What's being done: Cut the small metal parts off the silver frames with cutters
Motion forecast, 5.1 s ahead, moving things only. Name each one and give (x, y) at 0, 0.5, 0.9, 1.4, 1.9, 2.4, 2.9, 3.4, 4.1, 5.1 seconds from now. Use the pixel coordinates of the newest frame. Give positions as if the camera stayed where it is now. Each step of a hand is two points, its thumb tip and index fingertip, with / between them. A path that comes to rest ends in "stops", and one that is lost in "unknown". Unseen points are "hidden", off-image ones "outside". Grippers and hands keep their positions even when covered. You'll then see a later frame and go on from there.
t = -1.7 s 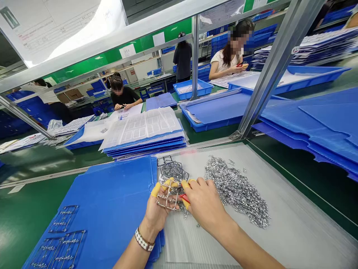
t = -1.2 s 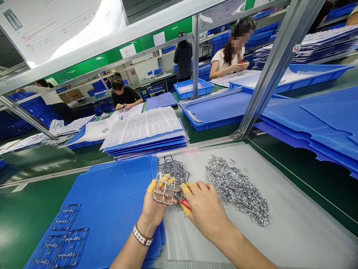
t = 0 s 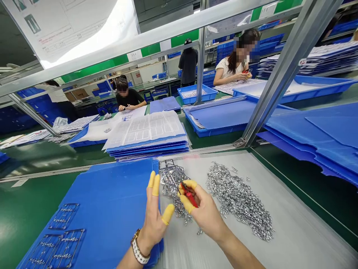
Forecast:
red-handled cutters: (189, 194) (169, 217) (172, 206) (178, 203) (180, 199) (189, 206) (186, 207) (181, 211) (185, 213) hidden
silver frame with small parts: (169, 187) (164, 195) (165, 201) (165, 203) (169, 203) (168, 202) (167, 202) (167, 198) (168, 199) (181, 180)
left hand: (168, 200)/(159, 178) (152, 181)/(163, 174) (157, 185)/(166, 178) (157, 185)/(168, 179) (161, 186)/(172, 181) (158, 184)/(173, 182) (157, 185)/(172, 182) (155, 183)/(169, 179) (157, 184)/(170, 180) (181, 182)/(178, 164)
right hand: (180, 194)/(178, 187) (173, 217)/(165, 207) (172, 208)/(172, 197) (178, 204)/(177, 195) (183, 199)/(182, 193) (190, 206)/(191, 202) (192, 208)/(190, 204) (182, 212)/(181, 205) (191, 215)/(188, 210) unknown

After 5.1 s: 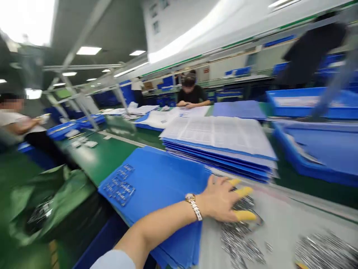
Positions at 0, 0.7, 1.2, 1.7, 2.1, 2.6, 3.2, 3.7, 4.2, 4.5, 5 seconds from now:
red-handled cutters: hidden hidden (237, 245) (230, 240) (234, 243) (242, 236) (245, 239) (240, 234) stops
silver frame with small parts: (242, 209) (230, 204) hidden hidden hidden hidden hidden hidden hidden hidden hidden
silver frame with small parts: (124, 173) (128, 168) (220, 211) (220, 221) (220, 225) (228, 234) (228, 235) (226, 233) stops
left hand: (249, 214)/(251, 189) (141, 161)/(138, 155) (210, 187)/(235, 197) (214, 197)/(235, 206) (217, 199)/(239, 211) (224, 206)/(244, 220) (222, 203)/(249, 224) (222, 202)/(247, 223) (221, 203)/(245, 225) (221, 203)/(245, 226) (219, 204)/(242, 222)

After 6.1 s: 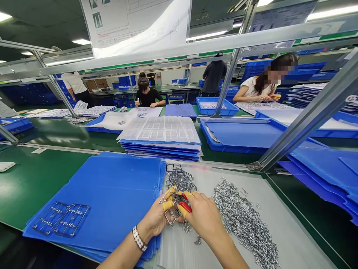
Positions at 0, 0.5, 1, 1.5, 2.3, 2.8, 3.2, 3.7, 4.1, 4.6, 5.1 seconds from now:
red-handled cutters: (184, 203) (184, 203) (183, 203) (182, 202) (189, 206) (182, 204) (184, 207) (178, 211) (181, 211) (197, 197) (166, 229)
silver frame with small parts: (171, 207) (171, 206) (171, 206) (170, 205) (166, 196) (168, 198) (167, 198) (169, 197) (169, 197) (177, 196) (168, 196)
left hand: (177, 201)/(179, 188) (177, 200)/(179, 189) (177, 202)/(179, 190) (175, 199)/(178, 189) (157, 180)/(170, 178) (162, 186)/(171, 180) (162, 186)/(170, 179) (165, 186)/(172, 179) (165, 187)/(171, 179) (185, 222)/(177, 185) (161, 181)/(173, 179)
right hand: (184, 204)/(184, 197) (185, 204)/(185, 195) (185, 203)/(185, 197) (185, 203)/(184, 196) (187, 207)/(187, 197) (182, 205)/(185, 201) (186, 208)/(186, 203) (178, 211)/(180, 207) (182, 213)/(181, 205) (187, 195)/(187, 190) (170, 227)/(161, 215)

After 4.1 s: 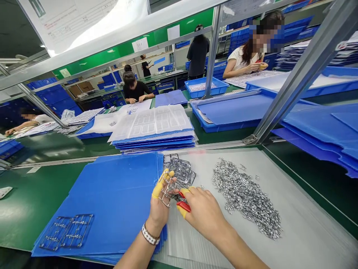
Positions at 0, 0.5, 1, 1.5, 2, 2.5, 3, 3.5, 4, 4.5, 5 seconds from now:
red-handled cutters: (182, 201) (194, 185) (168, 223) (175, 205) (176, 197) (177, 200) (184, 193) (188, 196) (187, 199) (184, 204) (181, 205)
silver frame with small parts: (167, 190) (174, 188) (167, 189) (166, 194) (167, 195) (170, 196) (172, 198) (173, 197) (172, 197) (172, 193) (172, 194)
left hand: (161, 181)/(167, 171) (184, 212)/(172, 178) (157, 176)/(170, 171) (155, 177)/(168, 171) (159, 180)/(169, 173) (162, 182)/(171, 176) (162, 181)/(176, 177) (159, 180)/(174, 178) (160, 180)/(175, 177) (157, 177)/(171, 174) (160, 179)/(172, 175)
right hand: (183, 202)/(181, 195) (183, 185)/(183, 179) (172, 219)/(161, 211) (173, 208)/(167, 196) (174, 199)/(174, 192) (184, 205)/(178, 193) (186, 194)/(186, 187) (190, 197)/(189, 191) (192, 201)/(190, 196) (187, 205)/(186, 199) (185, 206)/(183, 200)

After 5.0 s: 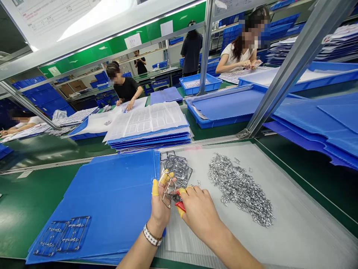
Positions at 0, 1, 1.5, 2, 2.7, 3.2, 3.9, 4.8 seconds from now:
red-handled cutters: (179, 201) (208, 197) (203, 199) (205, 202) (203, 203) (179, 197) (172, 197) (180, 191)
silver frame with small parts: (169, 191) (178, 168) hidden hidden hidden hidden hidden hidden
silver frame with small parts: (74, 234) (74, 234) (74, 234) (72, 234) (112, 191) (165, 188) (162, 191) (165, 199)
left hand: (157, 177)/(169, 172) (191, 170)/(189, 155) (83, 221)/(93, 193) (59, 261)/(83, 216) (88, 183)/(110, 170) (162, 174)/(171, 170) (161, 178)/(168, 172) (163, 180)/(172, 177)
right hand: (183, 202)/(180, 196) (206, 200)/(200, 187) (210, 209)/(200, 193) (197, 203)/(192, 185) (202, 207)/(195, 189) (179, 197)/(176, 187) (179, 198)/(172, 186) (182, 192)/(178, 183)

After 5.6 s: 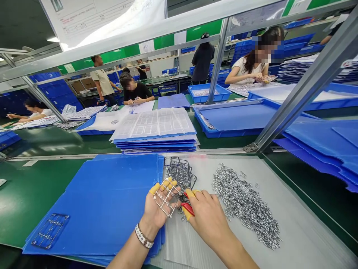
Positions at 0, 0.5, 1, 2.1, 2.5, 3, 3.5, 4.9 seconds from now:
red-handled cutters: (187, 203) (185, 204) (184, 206) (195, 189) (163, 231) (170, 222) (174, 201) (184, 197)
silver frame with small parts: (167, 197) (168, 197) (165, 193) (174, 202) (167, 198) (169, 194) (165, 198) (172, 201)
left hand: (161, 182)/(170, 178) (163, 183)/(172, 178) (159, 179)/(167, 174) (182, 210)/(176, 183) (152, 182)/(165, 176) (159, 179)/(173, 175) (157, 180)/(169, 177) (162, 182)/(175, 180)
right hand: (189, 204)/(187, 194) (188, 204)/(187, 198) (186, 208)/(184, 197) (184, 188)/(184, 184) (172, 233)/(161, 225) (175, 222)/(166, 213) (174, 202)/(173, 195) (185, 198)/(185, 190)

